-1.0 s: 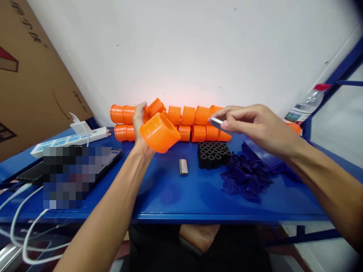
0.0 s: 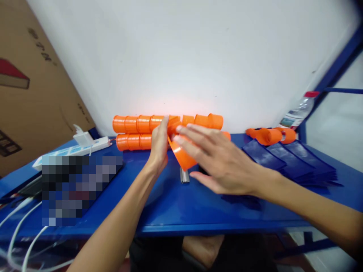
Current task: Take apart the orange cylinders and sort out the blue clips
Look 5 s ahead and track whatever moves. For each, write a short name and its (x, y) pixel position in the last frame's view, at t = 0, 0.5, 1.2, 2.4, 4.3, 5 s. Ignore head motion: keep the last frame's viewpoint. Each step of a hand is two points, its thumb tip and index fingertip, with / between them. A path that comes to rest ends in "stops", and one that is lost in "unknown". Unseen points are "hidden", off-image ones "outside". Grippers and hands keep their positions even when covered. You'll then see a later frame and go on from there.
orange cylinder tape dispenser: (181, 150) (263, 107) (240, 126) (241, 133) stops
orange cylinder tape dispenser: (264, 136) (264, 136) (264, 136) (264, 136) (186, 160) hidden
flat blue plastic sheet: hidden hidden hidden hidden (194, 136) (202, 136)
left hand: (169, 115)/(173, 126) (188, 121)/(184, 127) (178, 164)/(186, 170) (175, 165)/(183, 172) (185, 118)/(186, 122) unknown
right hand: (195, 168)/(174, 148) (246, 118)/(247, 96) (240, 134)/(231, 123) (263, 113)/(256, 105) (202, 126)/(205, 135) (210, 128)/(211, 135)

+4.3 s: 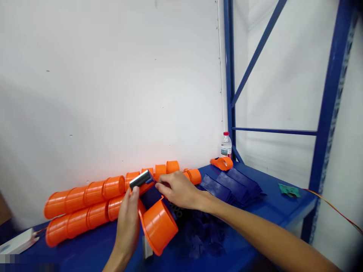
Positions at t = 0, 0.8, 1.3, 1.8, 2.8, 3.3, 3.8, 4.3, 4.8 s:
orange cylinder tape dispenser: (157, 221) hidden hidden hidden (148, 248) (144, 243) (148, 230) (146, 234) (144, 238)
serrated metal blade: (139, 176) hidden hidden hidden (158, 185) (149, 186) (143, 187) stops
flat blue plastic sheet: (151, 197) (160, 194) (218, 166) (240, 177) hidden hidden hidden hidden hidden
blue plastic clip: (150, 178) hidden hidden hidden (170, 186) hidden hidden hidden hidden
black roller tube: (140, 181) hidden hidden hidden (157, 191) (150, 191) (167, 185) (188, 216) hidden
right hand: (157, 185)/(161, 193) (165, 185)/(168, 190) (213, 155)/(216, 158) (234, 166)/(237, 168) (172, 187)/(173, 186) (204, 195)/(198, 197) (173, 189)/(171, 187) (193, 217)/(190, 213) (178, 202)/(182, 201)

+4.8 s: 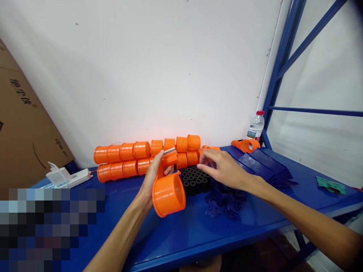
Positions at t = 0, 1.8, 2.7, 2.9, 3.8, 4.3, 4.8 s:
orange cylinder tape dispenser: (168, 190) (173, 173) (202, 140) stops
orange cylinder tape dispenser: (246, 145) (246, 145) (246, 145) (246, 145) (233, 119) (176, 166) (176, 183)
serrated metal blade: hidden hidden hidden hidden hidden (153, 134) (159, 145)
flat blue plastic sheet: hidden hidden hidden hidden (218, 124) (167, 151) (169, 163)
blue plastic clip: hidden hidden hidden hidden (223, 98) (165, 136) (168, 146)
black roller tube: hidden hidden hidden hidden (215, 98) (156, 138) (161, 148)
left hand: (166, 150)/(169, 163) (149, 144)/(162, 151) (165, 207)/(172, 197) (168, 205)/(174, 197) (174, 160)/(169, 153) (159, 141)/(163, 152) (156, 149)/(162, 158)
right hand: (197, 169)/(202, 169) (183, 179)/(169, 160) (204, 144)/(198, 130) (232, 131)/(233, 131) (229, 125)/(245, 126) (180, 182)/(193, 180) (178, 154)/(181, 160)

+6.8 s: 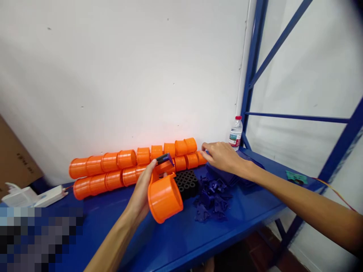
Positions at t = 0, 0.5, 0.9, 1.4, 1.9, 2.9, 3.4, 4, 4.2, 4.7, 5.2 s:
orange cylinder tape dispenser: (150, 197) (162, 207) (146, 202) (153, 210) (153, 210) (155, 200) (151, 199) (149, 221) (144, 224) (127, 188) (122, 189)
serrated metal blade: hidden (163, 160) (150, 156) (161, 161) (158, 161) (152, 160) (148, 159) (168, 168) (167, 171) (165, 182) (152, 209)
blue plastic clip: (160, 157) (168, 163) (207, 170) hidden hidden hidden hidden hidden hidden hidden hidden
black roller tube: (152, 160) (163, 163) (150, 160) (160, 166) (158, 166) (188, 165) (197, 187) hidden hidden hidden hidden
right hand: (201, 154)/(204, 154) (172, 163)/(174, 163) (210, 172)/(212, 175) (191, 164)/(189, 167) (205, 193)/(202, 193) (194, 168)/(193, 165) (201, 188)/(200, 187) (173, 171)/(184, 175) (168, 175)/(182, 179) (168, 191)/(182, 193) (149, 234)/(158, 211)

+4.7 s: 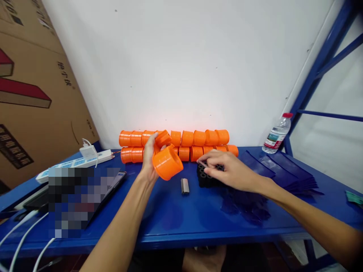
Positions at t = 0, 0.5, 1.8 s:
serrated metal blade: (201, 162) (182, 183) hidden
left hand: (159, 133)/(161, 136) (153, 133)/(154, 136) (162, 134)/(163, 144)
right hand: (203, 170)/(218, 176) (179, 202)/(187, 186) (189, 182)/(191, 179)

